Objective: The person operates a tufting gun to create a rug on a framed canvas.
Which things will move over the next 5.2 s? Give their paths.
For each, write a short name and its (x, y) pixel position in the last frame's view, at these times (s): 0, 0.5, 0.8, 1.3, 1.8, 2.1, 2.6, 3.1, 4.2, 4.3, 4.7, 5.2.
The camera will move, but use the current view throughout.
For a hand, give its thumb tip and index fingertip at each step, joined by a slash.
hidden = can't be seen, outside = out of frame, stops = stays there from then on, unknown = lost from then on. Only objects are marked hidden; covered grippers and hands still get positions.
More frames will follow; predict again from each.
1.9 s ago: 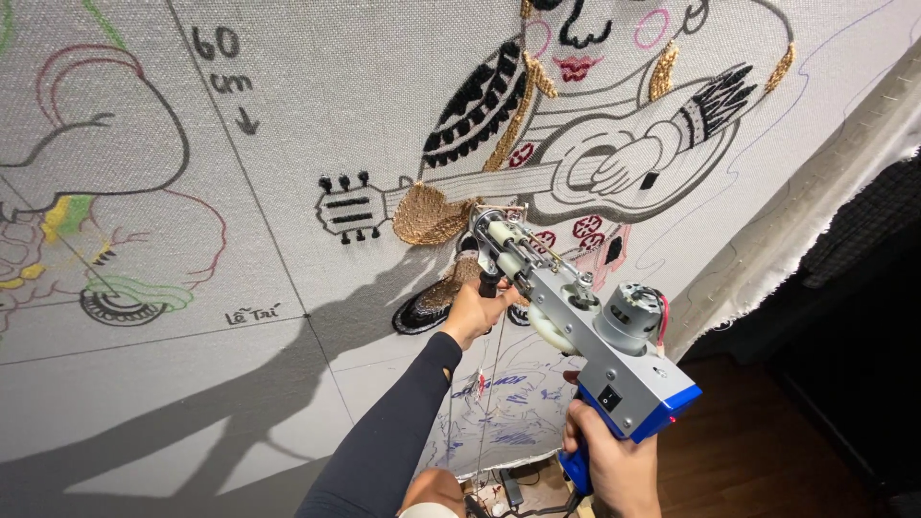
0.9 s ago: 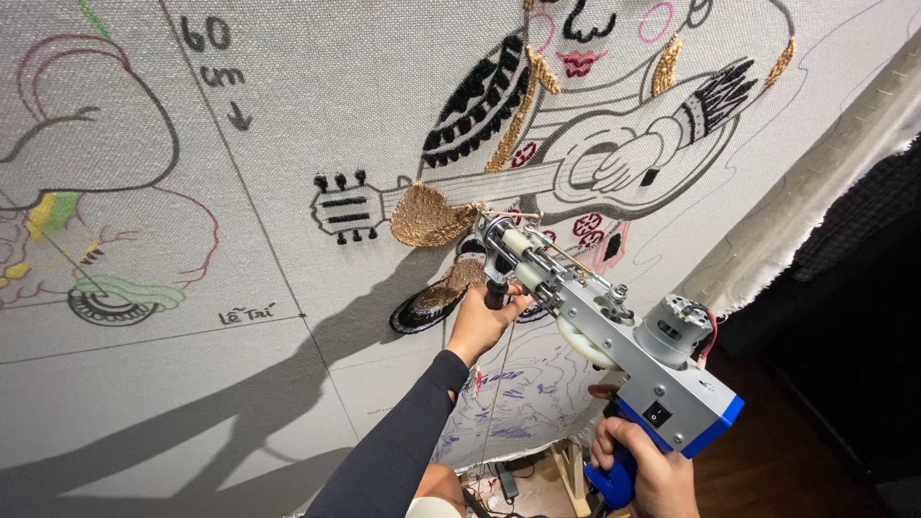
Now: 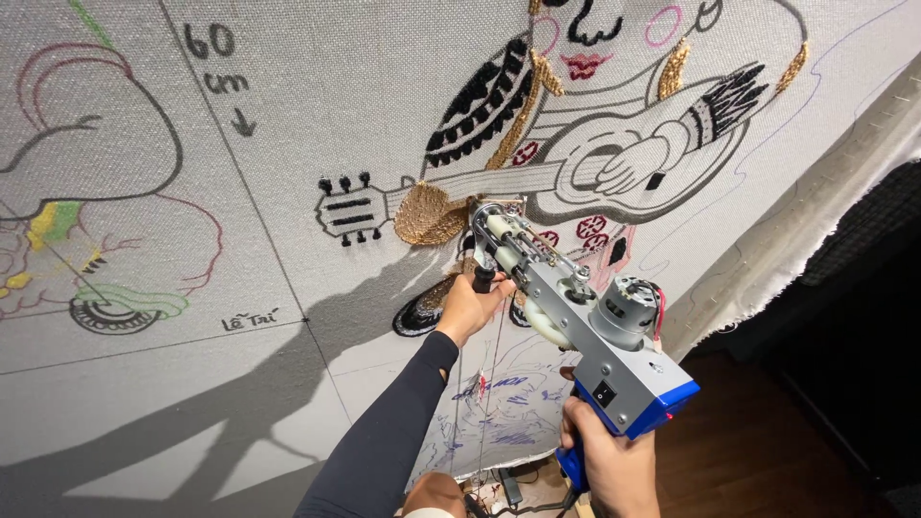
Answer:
silver and blue tufting gun: (586, 334) (577, 329) (577, 325) (578, 320) (575, 317) (579, 319) (583, 316) (595, 324) (657, 350) (660, 351) (670, 351) (697, 359)
left hand: (513, 283)/(506, 285) (498, 280)/(494, 280) (498, 274)/(493, 274) (491, 269)/(483, 268) (466, 271)/(454, 273) (465, 269)/(457, 274) (464, 268)/(459, 273) (474, 276)/(465, 278) (552, 310)/(551, 291) (555, 310)/(553, 287) (555, 303)/(556, 295) (507, 237)/(495, 231)
right hand: (570, 404)/(571, 379) (554, 393)/(549, 380) (550, 388)/(546, 379) (552, 384)/(540, 370) (551, 385)/(536, 377) (556, 384)/(542, 378) (561, 383)/(548, 375) (580, 393)/(554, 377) (669, 447)/(627, 419) (670, 449)/(629, 419) (681, 450)/(637, 419) (704, 460)/(661, 420)

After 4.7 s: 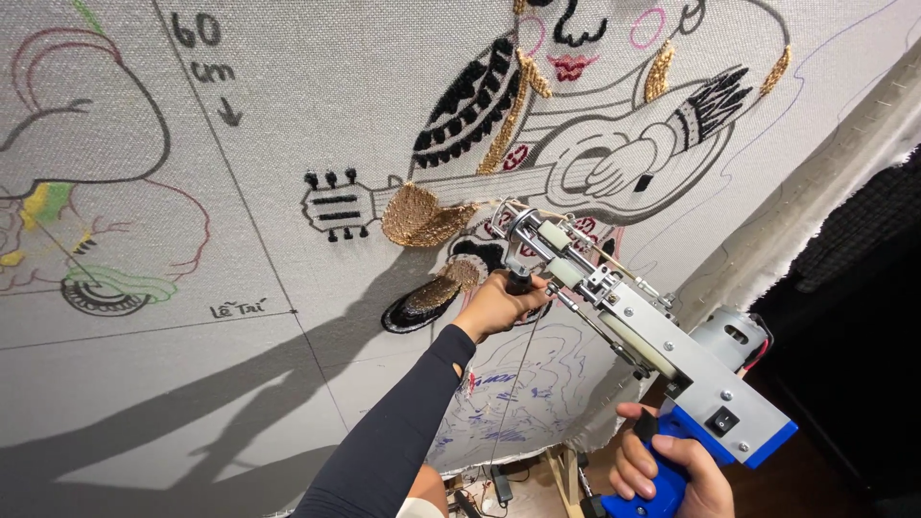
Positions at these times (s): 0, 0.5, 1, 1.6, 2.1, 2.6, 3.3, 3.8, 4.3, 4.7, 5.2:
silver and blue tufting gun: (656, 344) (682, 352) (678, 360) (679, 362) (676, 361) (674, 364) (669, 364) (654, 358) (631, 340) (621, 333) (616, 325)
left hand: (545, 297)/(547, 289) (497, 230)/(486, 224) (478, 202)/(471, 204) (479, 226)/(474, 224) (485, 212)/(473, 219) (490, 240)/(483, 246) (485, 244)/(474, 246) (471, 254)/(465, 252) (529, 312)/(524, 291) (526, 300)/(519, 299) (526, 295)/(518, 299)
right hand: (663, 441)/(622, 410) (686, 451)/(646, 412) (676, 457)/(642, 418) (679, 460)/(644, 423) (677, 459)/(644, 424) (674, 464)/(640, 428) (671, 463)/(638, 426) (658, 459)/(624, 421) (633, 433)/(602, 403) (620, 421)/(594, 394) (613, 411)/(586, 384)

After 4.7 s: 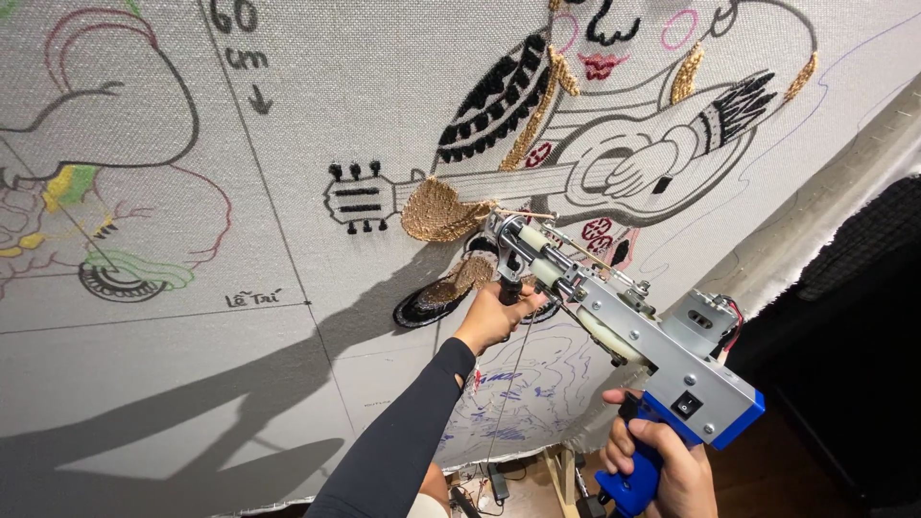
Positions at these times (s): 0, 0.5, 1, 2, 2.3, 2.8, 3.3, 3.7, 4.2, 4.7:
silver and blue tufting gun: (639, 337) (635, 328) (592, 325) (584, 311) (588, 308) (599, 311) (648, 336) (666, 343) (676, 355) (666, 354)
left hand: (542, 300)/(534, 298) (543, 295)/(533, 298) (523, 272)/(514, 271) (509, 261)/(502, 260) (509, 261)/(501, 261) (517, 267)/(509, 263) (544, 290)/(544, 287) (556, 298)/(554, 290) (490, 214)/(507, 218) (489, 231)/(499, 237)
right hand: (638, 424)/(611, 397) (632, 414)/(604, 386) (568, 392)/(563, 368) (555, 372)/(548, 365) (558, 371)/(550, 363) (576, 379)/(560, 367) (644, 430)/(610, 395) (666, 441)/(630, 404) (674, 446)/(642, 411) (665, 445)/(635, 411)

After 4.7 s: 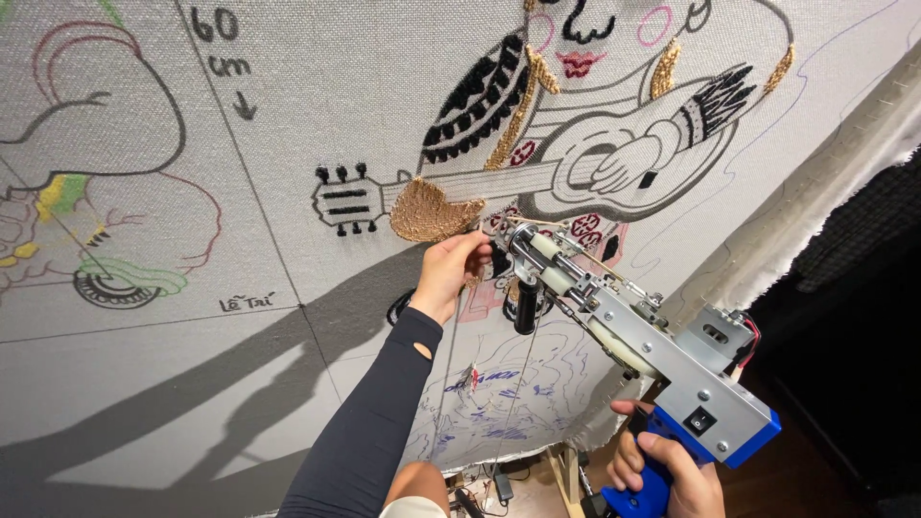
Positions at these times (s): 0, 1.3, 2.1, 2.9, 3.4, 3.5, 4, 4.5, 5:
silver and blue tufting gun: (648, 348) (640, 346) (620, 329) (565, 320) (569, 316) (569, 315) (568, 313) (574, 314) (605, 326)
left hand: (474, 233)/(484, 238) (468, 205)/(459, 215) (518, 298)/(504, 281) (509, 283)/(497, 276) (498, 273)/(486, 276) (498, 272)/(485, 274) (500, 268)/(486, 272) (503, 268)/(487, 273) (520, 277)/(514, 263)
right hand: (647, 437)/(619, 406) (639, 434)/(610, 402) (614, 411)/(590, 384) (548, 384)/(547, 359) (546, 374)/(537, 365) (545, 373)/(536, 364) (541, 371)/(535, 362) (548, 374)/(539, 362) (599, 398)/(580, 372)

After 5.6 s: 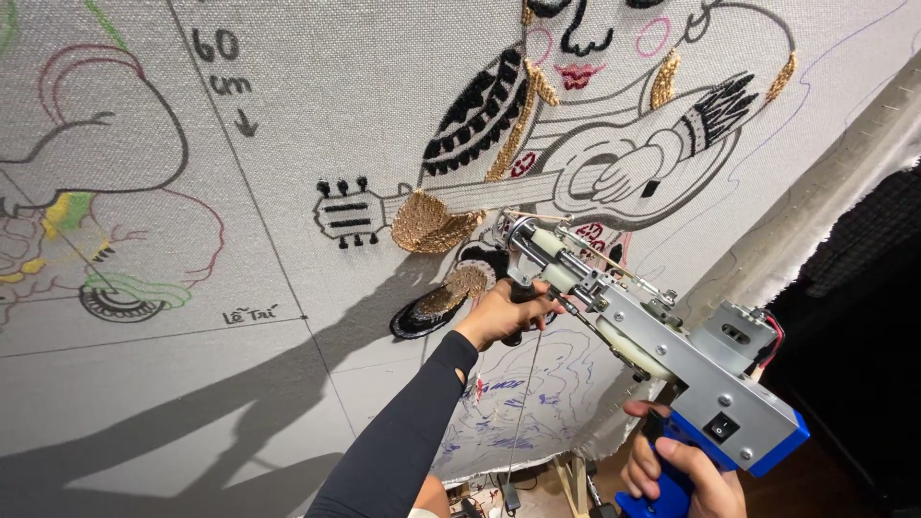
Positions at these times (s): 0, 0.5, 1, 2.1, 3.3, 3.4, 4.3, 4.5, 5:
silver and blue tufting gun: (665, 351) (690, 352) (689, 357) (685, 368) stops
left hand: (546, 300)/(545, 295) (473, 220)/(490, 224) (482, 263)/(485, 273) (476, 224)/(463, 219) (472, 222)/(467, 228) (470, 225)/(466, 231) (476, 240)/(471, 246) (477, 243)/(463, 252) (488, 235)/(477, 225)
right hand: (666, 445)/(632, 409) (695, 449)/(659, 412) (692, 453)/(659, 416) (690, 466)/(656, 428) (689, 475)/(657, 435) stops

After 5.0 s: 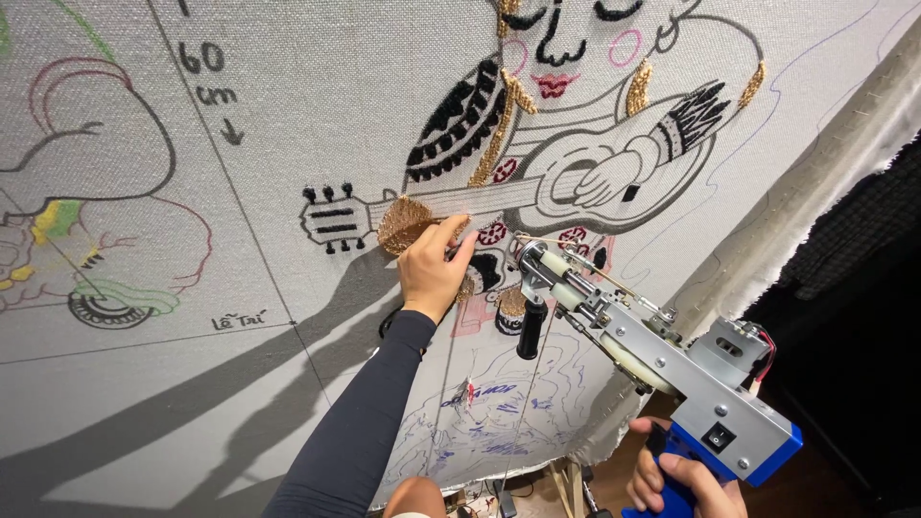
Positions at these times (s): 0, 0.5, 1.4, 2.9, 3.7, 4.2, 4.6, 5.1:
silver and blue tufting gun: (662, 363) (662, 362) (552, 341) (430, 395) (428, 402) stops
left hand: (472, 235)/(461, 226) (474, 209)/(456, 199) (451, 345)/(452, 349) (345, 394)/(353, 404) (342, 400)/(350, 412) (351, 404)/(354, 417) stops
right hand: (669, 462)/(638, 426) (671, 462)/(639, 424) (602, 417)/(564, 392) (478, 222)/(484, 222) (459, 221)/(471, 221) stops

